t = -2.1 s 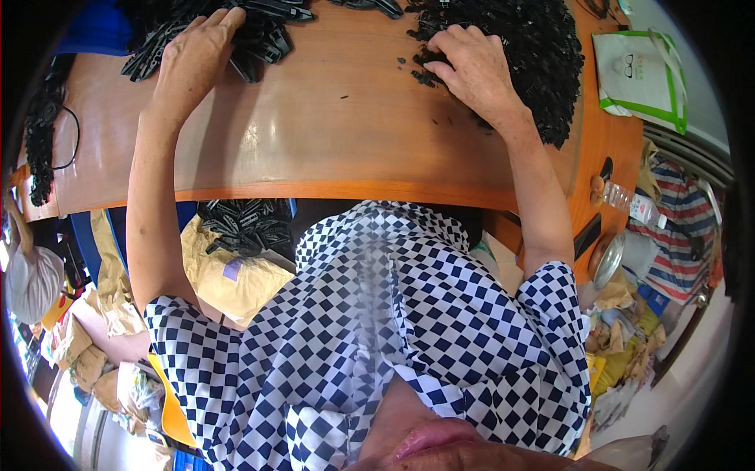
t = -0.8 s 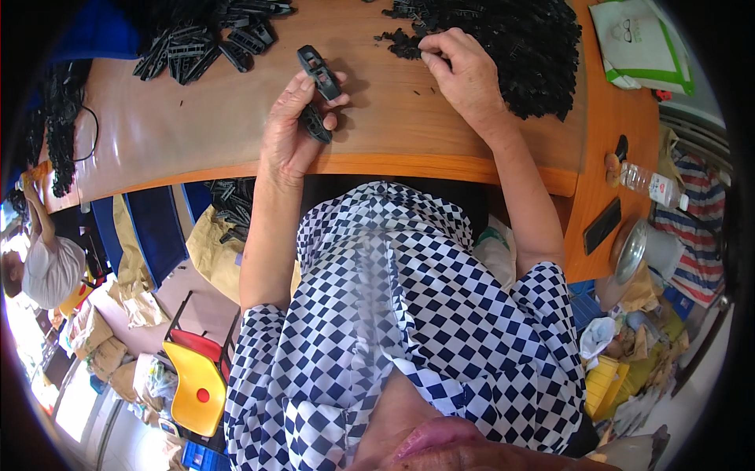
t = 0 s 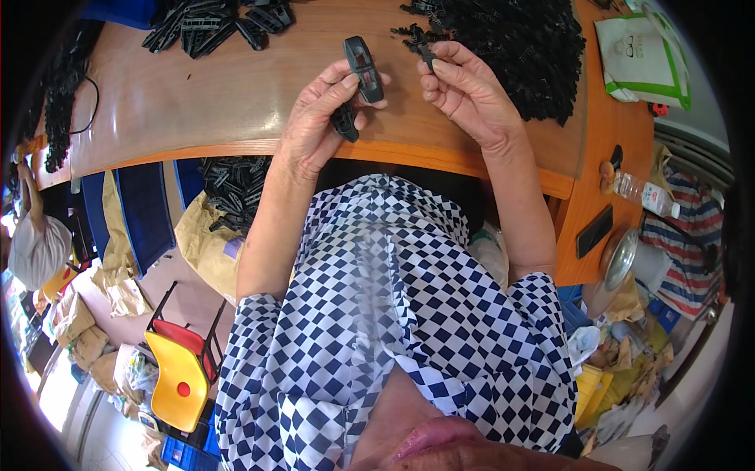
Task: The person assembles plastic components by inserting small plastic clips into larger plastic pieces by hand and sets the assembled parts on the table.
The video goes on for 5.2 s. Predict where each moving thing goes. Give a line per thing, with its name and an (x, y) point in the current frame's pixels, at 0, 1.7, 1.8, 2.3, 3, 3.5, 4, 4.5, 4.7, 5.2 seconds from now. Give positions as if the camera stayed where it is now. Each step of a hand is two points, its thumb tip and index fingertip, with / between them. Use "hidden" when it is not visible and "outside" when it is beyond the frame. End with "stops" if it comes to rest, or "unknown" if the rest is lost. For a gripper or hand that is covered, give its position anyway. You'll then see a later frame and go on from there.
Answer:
black oblong plastic housing: (344, 121) (345, 137) (329, 149) hidden hidden hidden hidden hidden hidden hidden
black oblong plastic housing: (363, 69) (366, 105) (349, 117) hidden hidden hidden hidden hidden hidden hidden
black oblong plastic housing: hidden hidden hidden hidden (242, 33) (350, 62) (364, 69) (367, 93) (362, 93) (359, 76)
small black plastic clip: hidden hidden hidden (421, 51) (417, 67) (385, 68) (380, 74) hidden hidden hidden
left hand: (351, 77)/(366, 64) (379, 134)/(360, 88) (362, 148)/(343, 101) (228, 222)/(221, 194) (251, 40)/(238, 31) (355, 78)/(349, 51) (374, 92)/(360, 58) (371, 117)/(367, 71) (373, 118)/(367, 73) (373, 101)/(348, 50)
right hand: (442, 62)/(434, 51) (361, 117)/(361, 100) (348, 129)/(348, 115) (423, 60)/(431, 51) (426, 73)/(420, 67) (390, 75)/(387, 69) (389, 78)/(387, 75) (389, 99)/(387, 95) (382, 98)/(379, 93) (359, 83)/(350, 67)

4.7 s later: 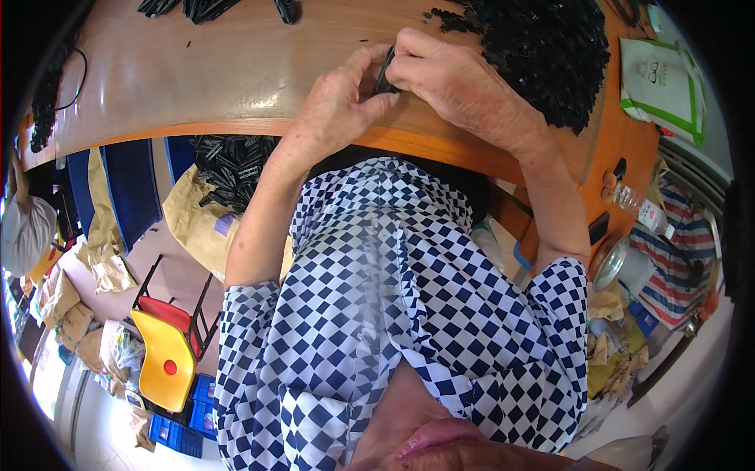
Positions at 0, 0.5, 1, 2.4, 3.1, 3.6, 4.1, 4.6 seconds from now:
black oblong plastic housing: (385, 72) (386, 54) (395, 63) (348, 82) (323, 99) (339, 94) (357, 81) (374, 96)
black oblong plastic housing: (287, 7) (287, 7) (287, 7) (386, 45) (355, 62) (370, 64) (388, 72) (393, 97)
small black plastic clip: hidden hidden hidden (437, 6) (425, 41) (417, 51) hidden hidden
left hand: (392, 99)/(390, 51) (398, 83)/(376, 25) (400, 92)/(392, 45) (375, 44)/(376, 40) (343, 64)/(345, 55) (371, 77)/(368, 57) (393, 92)/(383, 61) (404, 112)/(394, 69)
right hand: (407, 80)/(405, 75) (386, 63)/(376, 44) (398, 71)/(393, 46) (450, 11)/(450, 3) (426, 47)/(436, 42) (420, 54)/(419, 49) (412, 79)/(410, 73) (405, 90)/(419, 87)

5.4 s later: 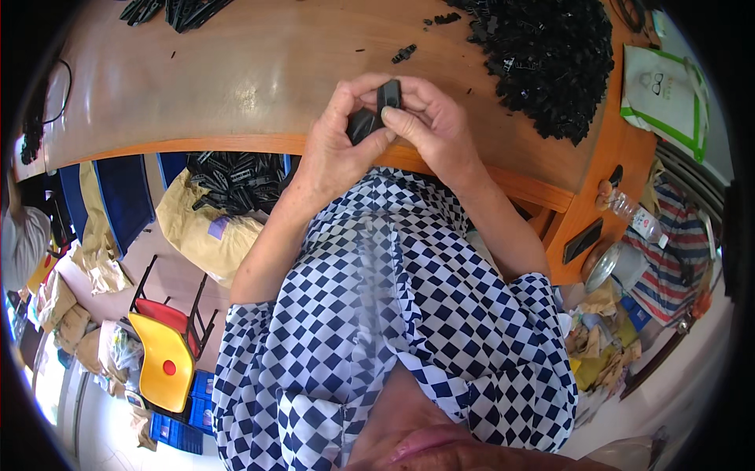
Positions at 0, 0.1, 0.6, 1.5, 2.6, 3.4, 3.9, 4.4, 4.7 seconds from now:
black oblong plastic housing: (360, 125) (336, 141) hidden hidden hidden hidden hidden hidden hidden
black oblong plastic housing: (389, 101) (361, 125) hidden hidden hidden hidden hidden hidden hidden
black oblong plastic housing: hidden hidden outside (302, 11) (373, 62) (373, 55) (382, 58) (376, 58) (373, 59)
small black plastic clip: (403, 54) (403, 54) (416, 38) (405, 61) hidden hidden hidden hidden hidden
small black plastic clip: hidden hidden hidden hidden hidden hidden (458, 28) (451, 34) (443, 15)
left hand: (395, 128)/(386, 82) (369, 147)/(365, 112) (237, 181)/(233, 172) (288, 24)/(283, 8) (372, 86)/(373, 51) (382, 83)/(376, 52) (397, 86)/(380, 31) outside outside
right hand: (389, 108)/(382, 83) (395, 119)/(384, 96) (419, 49)/(422, 36) (405, 57)/(399, 54) (398, 75)/(401, 71) (386, 57)/(379, 31) (377, 67)/(368, 44) (472, 37)/(464, 21) (455, 28)/(454, 20)

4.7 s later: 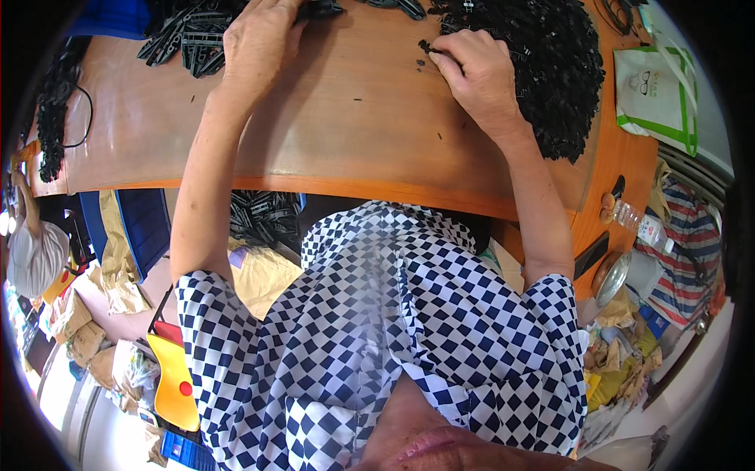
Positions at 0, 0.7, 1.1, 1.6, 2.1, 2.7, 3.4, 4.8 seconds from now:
black oblong plastic housing: (316, 9) (391, 72) (387, 78) (391, 113) (391, 96) (389, 63) (242, 241) hidden
small black plastic clip: (426, 48) (416, 73) (407, 86) hidden hidden hidden hidden hidden
left hand: (323, 17)/(310, 6) (377, 75)/(386, 62) (379, 79)/(388, 67) (397, 109)/(398, 97) (400, 113)/(398, 88) (392, 93)/(376, 45) (248, 254)/(247, 224) (390, 81)/(396, 55)
right hand: (440, 58)/(438, 51) (422, 80)/(417, 75) (416, 84)/(414, 85) (405, 114)/(410, 106) (406, 95)/(406, 83) (383, 71)/(374, 58) (474, 67)/(481, 62) (418, 86)/(415, 82)

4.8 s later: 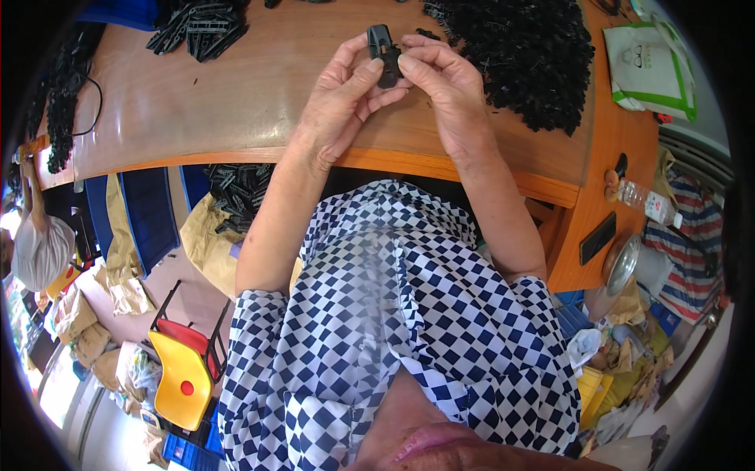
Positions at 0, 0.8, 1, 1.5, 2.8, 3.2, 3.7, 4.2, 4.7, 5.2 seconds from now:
black oblong plastic housing: (382, 55) (376, 64) (377, 72) (332, 86) (362, 110) (354, 106) (355, 111) (351, 104) (352, 102) hidden
black oblong plastic housing: hidden hidden hidden hidden (398, 75) (390, 78) (391, 109) (381, 78) (378, 79) (270, 28)
small black plastic clip: hidden hidden hidden hidden (430, 71) (416, 78) hidden hidden hidden hidden
left hand: (377, 62)/(383, 38) (392, 89)/(381, 48) (392, 97)/(371, 40) (337, 91)/(323, 59) (385, 83)/(391, 59) (381, 81)/(388, 58) (389, 105)/(397, 89) (389, 103)/(376, 64) (386, 101)/(374, 56) (292, 21)/(289, 9)
right hand: (405, 64)/(402, 62) (389, 67)/(386, 53) (381, 77)/(371, 61) (372, 85)/(374, 57) (435, 78)/(430, 71) (429, 86)/(428, 80) (409, 109)/(410, 104) (386, 85)/(385, 59) (379, 86)/(376, 62) (434, 46)/(438, 35)

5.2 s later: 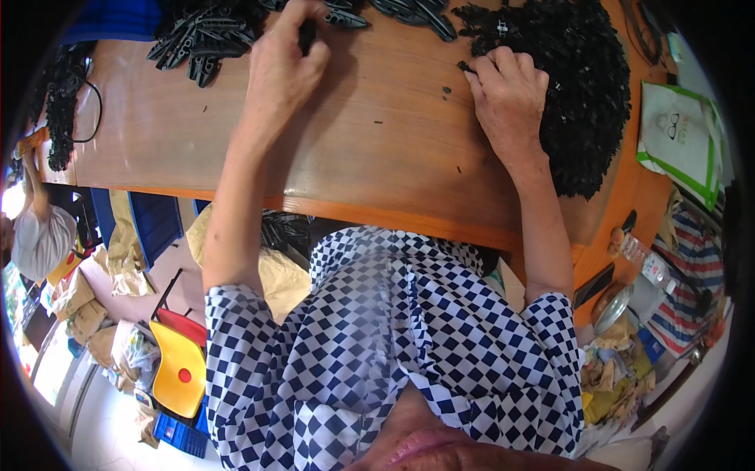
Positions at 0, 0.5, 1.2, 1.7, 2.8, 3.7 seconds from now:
black oblong plastic housing: (307, 35) (319, 20) (417, 100) (416, 105) hidden hidden
black oblong plastic housing: hidden (350, 9) (444, 91) (440, 94) hidden hidden
small black plastic clip: (466, 67) (469, 80) (454, 106) hidden hidden hidden
left hand: (332, 31)/(329, 17) (341, 27)/(344, 12) (445, 115)/(438, 87) (448, 123)/(434, 80) (258, 223)/(244, 196) (189, 21)/(166, 36)
right hand: (473, 74)/(479, 64) (479, 88)/(473, 83) (462, 109)/(457, 104) (450, 104)/(452, 84) (368, 405)/(368, 390) outside

